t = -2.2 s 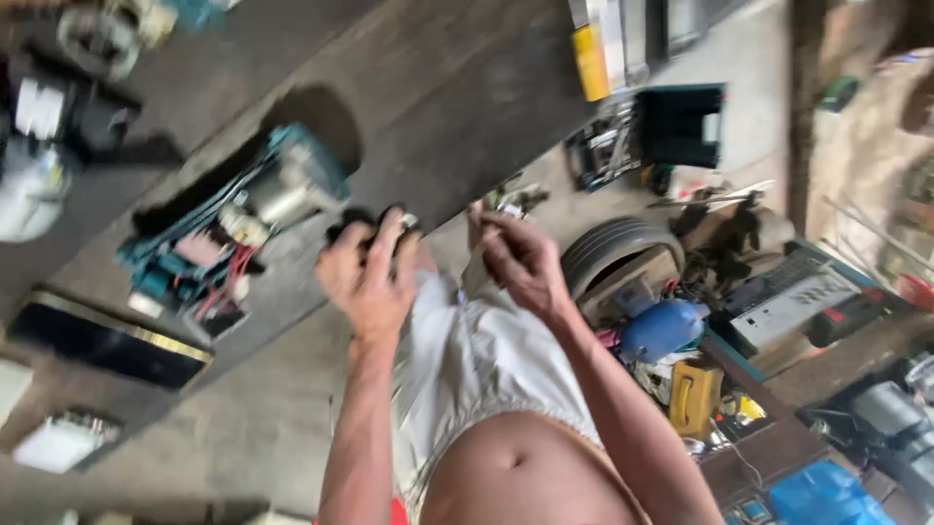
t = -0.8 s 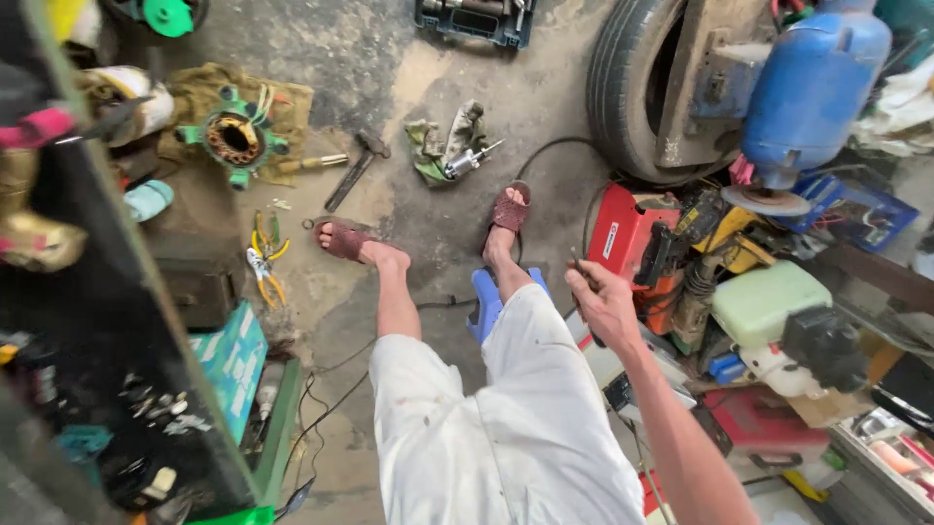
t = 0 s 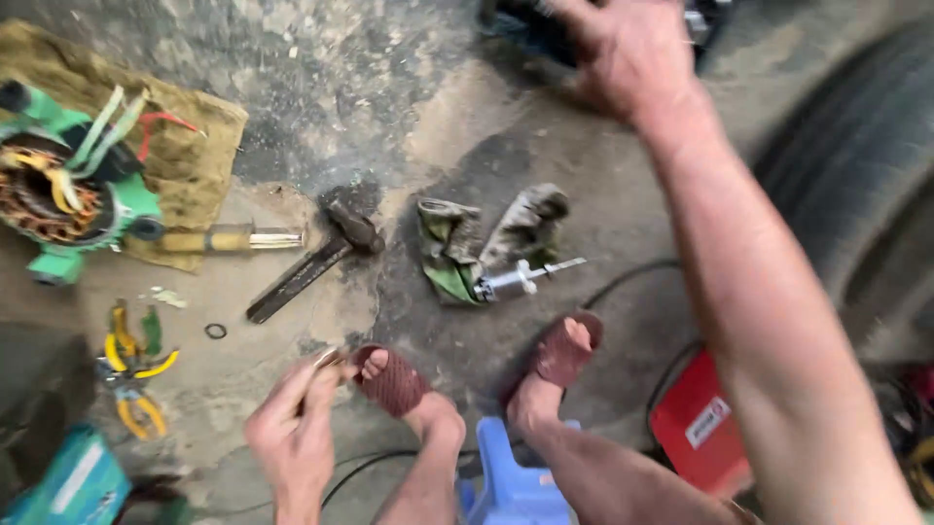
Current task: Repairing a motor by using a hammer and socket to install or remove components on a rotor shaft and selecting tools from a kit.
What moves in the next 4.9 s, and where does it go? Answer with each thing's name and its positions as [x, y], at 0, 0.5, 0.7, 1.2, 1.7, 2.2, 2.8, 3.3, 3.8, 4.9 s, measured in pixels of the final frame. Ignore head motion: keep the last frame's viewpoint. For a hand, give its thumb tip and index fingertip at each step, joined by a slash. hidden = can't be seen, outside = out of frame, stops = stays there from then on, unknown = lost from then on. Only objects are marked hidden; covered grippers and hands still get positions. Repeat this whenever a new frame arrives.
small metal ring bushing: [330, 354] [384, 328] [400, 374] hidden hidden hidden hidden hidden hidden hidden
black-handled hand tool: [632, 500] [553, 370] [529, 330] [477, 394] [472, 377] [476, 377] [455, 358] [459, 343] hidden hidden
wide chrome socket: hidden hidden [460, 303] [416, 407] [414, 397] [421, 391] [396, 355] [391, 317] [397, 320] [405, 315]
left hand: [340, 372]/[333, 351] [379, 341]/[394, 328] [388, 387]/[408, 373] [390, 426]/[392, 406] [417, 426]/[387, 411] [431, 413]/[404, 402] [407, 368]/[386, 359] [397, 326]/[379, 318] [403, 327]/[388, 319] [413, 318]/[406, 316]

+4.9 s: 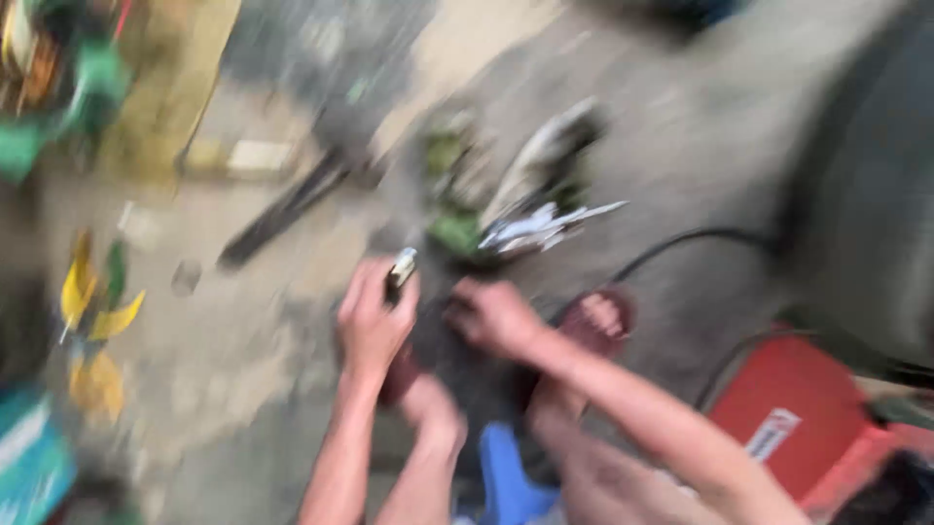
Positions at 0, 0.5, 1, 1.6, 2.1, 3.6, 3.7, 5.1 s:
small metal ring bushing: hidden hidden hidden hidden hidden [434, 203] [456, 198] hidden
wide chrome socket: [403, 267] [448, 298] [474, 170] [550, 4] outside hidden hidden hidden
slim chrome socket: hidden hidden hidden hidden hidden outside outside [463, 244]
left hand: [411, 272]/[403, 265] [448, 308]/[437, 289] [470, 183]/[461, 159] [538, 18]/outside outside [451, 223]/[429, 190] [476, 225]/[452, 185] [471, 238]/[462, 222]
right hand: [450, 315]/[455, 309] [461, 313]/[441, 268] [621, 172]/[641, 151] [735, 53]/[766, 28] outside outside outside [478, 235]/[437, 218]

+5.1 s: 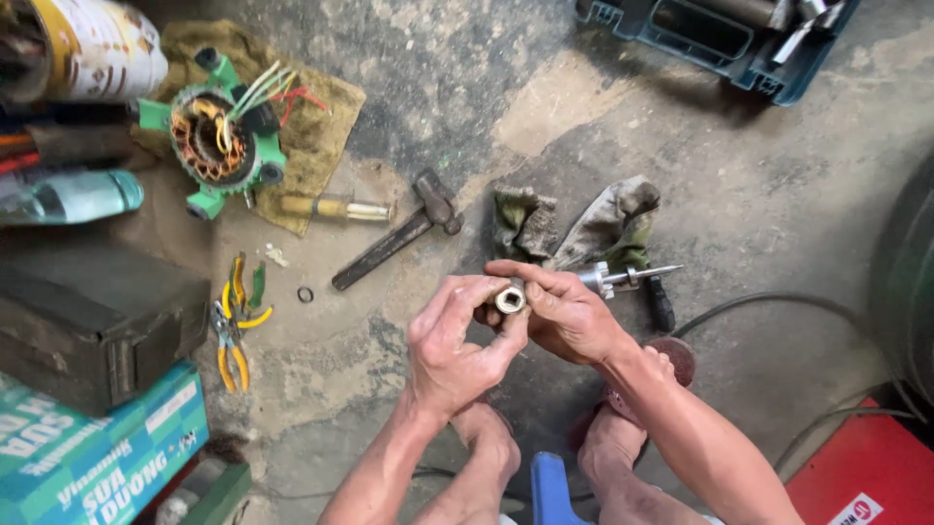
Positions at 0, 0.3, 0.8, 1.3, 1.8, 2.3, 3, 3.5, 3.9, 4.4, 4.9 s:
slim chrome socket: [511, 299] [459, 329] [377, 330] [363, 292] stops
ball-peen hammer: [404, 232] [404, 232] [404, 232] [405, 240] [501, 206] [495, 232] [489, 236] [406, 304] [396, 303] [410, 293] [409, 298]
left hand: [515, 298]/[507, 288] [468, 331]/[450, 321] [390, 328]/[370, 325] [375, 292]/[353, 287] [376, 292]/[356, 286] [377, 297]/[356, 281] [375, 298]/[355, 282] [374, 296]/[354, 283] [371, 298]/[352, 286] [383, 295]/[360, 283] [381, 293]/[357, 283]
right hand: [527, 289]/[494, 271] [477, 319]/[458, 297] [402, 280]/[391, 251] [393, 258]/[398, 230] [492, 242]/[489, 211] [479, 269]/[483, 249] [478, 268]/[476, 229] [434, 336]/[410, 310] [419, 328]/[389, 314] [436, 318]/[403, 301] [432, 320]/[402, 307]

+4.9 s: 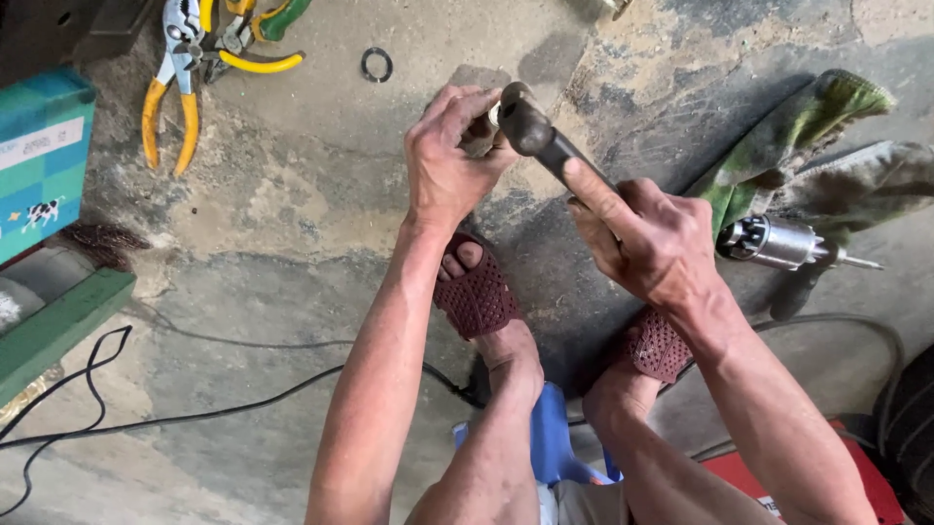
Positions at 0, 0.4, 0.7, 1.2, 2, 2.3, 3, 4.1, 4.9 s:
small metal ring bushing: hidden hidden hidden hidden hidden hidden hidden [582, 224] [593, 251]
slim chrome socket: [493, 117] [495, 115] [498, 113] [494, 115] [494, 115] [495, 115] [501, 115] [513, 108] [513, 108]
ball-peen hammer: [562, 157] [558, 156] [561, 154] [554, 151] [557, 156] [557, 149] [563, 147] [643, 151] [643, 151]
left hand: [512, 129]/[495, 94] [519, 133]/[495, 97] [516, 129]/[492, 98] [517, 131]/[490, 108] [511, 128]/[495, 94] [510, 131]/[497, 97] [505, 124]/[498, 97] [591, 240]/[584, 202] [598, 262]/[598, 228]
right hand: [581, 204]/[577, 169] [577, 202]/[572, 166] [579, 201]/[576, 164] [575, 202]/[568, 162] [573, 204]/[573, 164] [573, 201]/[571, 157] [575, 201]/[583, 149] [615, 210]/[619, 193] [617, 251]/[596, 254]

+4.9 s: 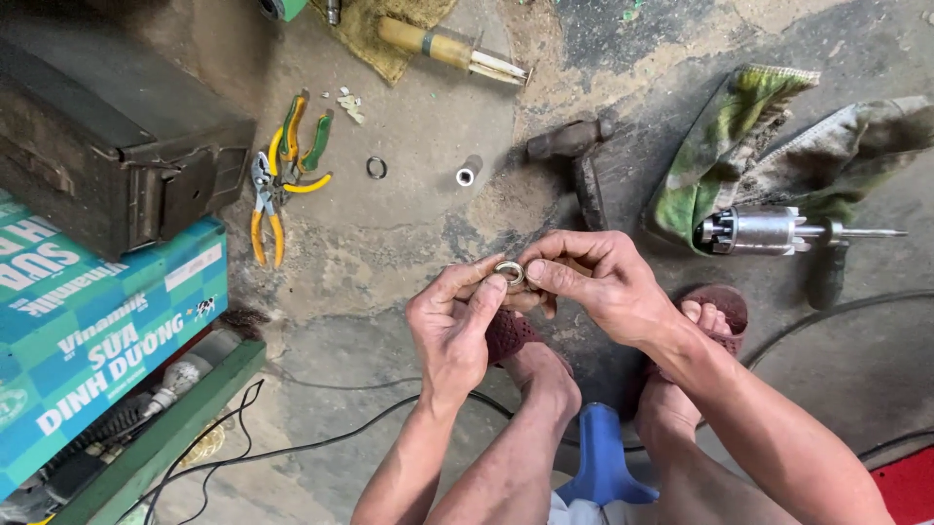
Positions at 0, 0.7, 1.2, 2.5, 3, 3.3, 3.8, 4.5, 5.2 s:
small metal ring bushing: [508, 273] [508, 273] [509, 273] [510, 271] [503, 276] [504, 280] [491, 283] [484, 286] [480, 287]
left hand: [506, 281]/[508, 255] [507, 282]/[514, 283] [506, 282]/[513, 282] [508, 286]/[505, 276] [506, 286]/[498, 277] [505, 288]/[498, 284] [494, 296]/[488, 302] [488, 300]/[481, 300] [488, 301]/[481, 300]
right hand: [528, 269]/[517, 274] [527, 273]/[512, 258] [523, 278]/[505, 267] [523, 271]/[516, 277] [516, 277]/[511, 285] [514, 279]/[507, 287] [504, 282]/[500, 289] [496, 289]/[493, 299] [498, 283]/[487, 286]

